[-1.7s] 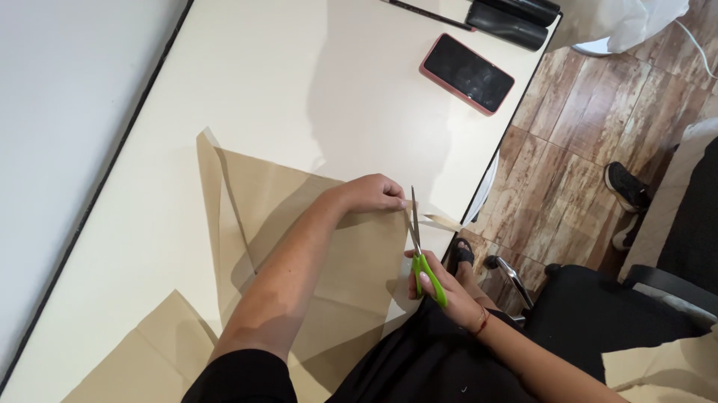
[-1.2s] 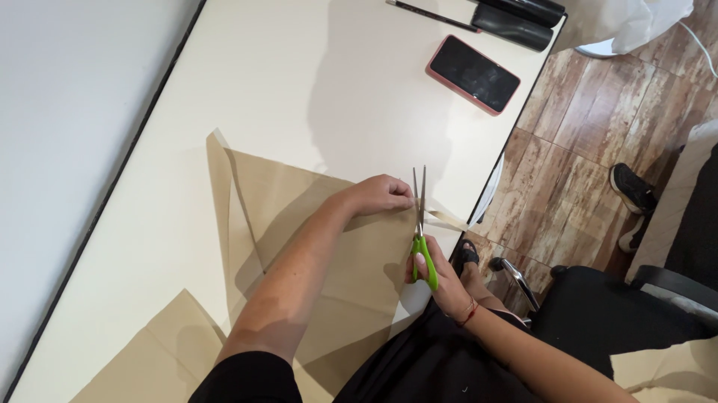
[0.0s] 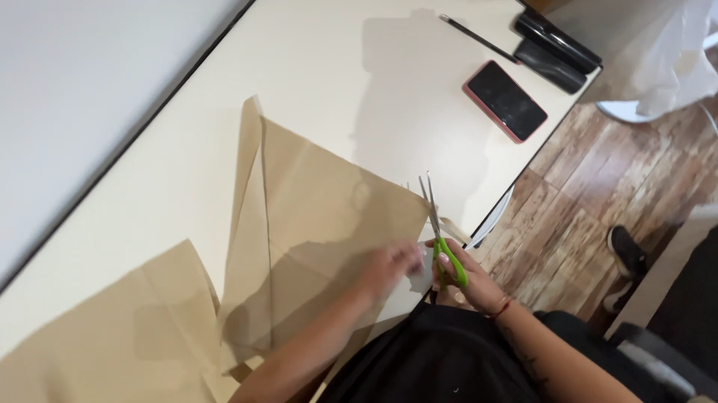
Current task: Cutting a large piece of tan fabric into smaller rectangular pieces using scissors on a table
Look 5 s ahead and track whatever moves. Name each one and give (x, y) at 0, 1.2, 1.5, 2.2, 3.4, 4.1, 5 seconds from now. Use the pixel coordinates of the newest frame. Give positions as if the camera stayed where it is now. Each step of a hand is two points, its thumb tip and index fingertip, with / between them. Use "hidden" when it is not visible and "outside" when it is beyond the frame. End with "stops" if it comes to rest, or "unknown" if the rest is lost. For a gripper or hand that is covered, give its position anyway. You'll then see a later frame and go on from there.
green-handled scissors: (438, 237) (463, 222) (462, 223) (468, 223) (452, 213) stops
smaller tan fabric piece with folded flap: (309, 235) (305, 268) (305, 271) stops
left hand: (420, 250)/(423, 258) (424, 212)/(427, 208) (423, 214)/(425, 209) (426, 212)/(430, 209) (428, 210)/(446, 225) (426, 208)/(442, 217) (422, 205)/(431, 203)
right hand: (441, 253)/(428, 244) (475, 236)/(461, 236) (474, 237)/(459, 236) (481, 241)/(467, 236) (463, 228)/(450, 226) (467, 233)/(454, 228) (468, 227)/(453, 224)

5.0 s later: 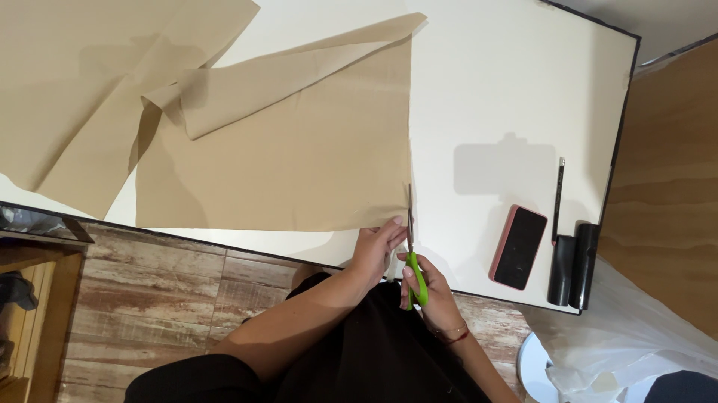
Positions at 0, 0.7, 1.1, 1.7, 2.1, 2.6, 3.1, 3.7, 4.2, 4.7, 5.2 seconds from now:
green-handled scissors: (412, 251) (409, 238) (409, 239) (412, 229) (413, 226) (412, 227) (419, 214) (419, 216) (424, 204) (426, 205) (428, 191)
smaller tan fabric piece with folded flap: (283, 143) (285, 147) (284, 147) (288, 150) (290, 150) (290, 150) (295, 154) (297, 156) (297, 160) (301, 163) (303, 165)
thin tan fabric strip: (393, 264) (391, 264) (390, 264) (392, 266) (391, 266) (391, 267) (393, 268) (392, 270) (394, 271) (396, 272) (405, 252)
left hand: (401, 218)/(406, 226) (401, 230)/(400, 232) (401, 232)/(401, 235) (400, 238)/(401, 236) (400, 240)/(403, 237) (400, 240)/(404, 240) (403, 244)/(398, 260) (400, 248)/(398, 260) (401, 254)/(398, 264) (400, 258)/(394, 272) (404, 264)/(397, 265)
right hand: (404, 268)/(396, 256) (405, 249)/(396, 246) (404, 252)/(396, 247) (408, 241)/(401, 237) (408, 237)/(400, 236) (405, 239)/(400, 236) (416, 224)/(406, 224) (413, 229)/(407, 226) (421, 214)/(411, 215) (419, 217)/(411, 216) (423, 201)/(413, 204)

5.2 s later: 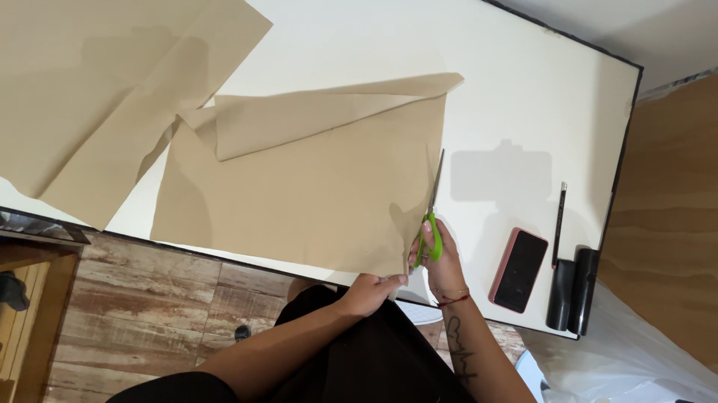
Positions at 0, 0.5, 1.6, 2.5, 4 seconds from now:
green-handled scissors: (431, 212) (433, 210) (437, 200) (486, 223) (495, 232)
smaller tan fabric piece with folded flap: (306, 178) (309, 178) (313, 179) (327, 164) (327, 164)
thin tan fabric strip: (404, 269) (407, 264) (413, 264) (474, 316) hidden
left hand: (403, 281)/(396, 282) (410, 276)/(403, 273) (408, 279)/(403, 272) (515, 290)/(523, 304) (418, 295)/(424, 290)
right hand: (425, 221)/(415, 222) (426, 219)/(416, 224) (431, 208)/(421, 212) (514, 246)/(505, 222) (603, 373)/(625, 370)

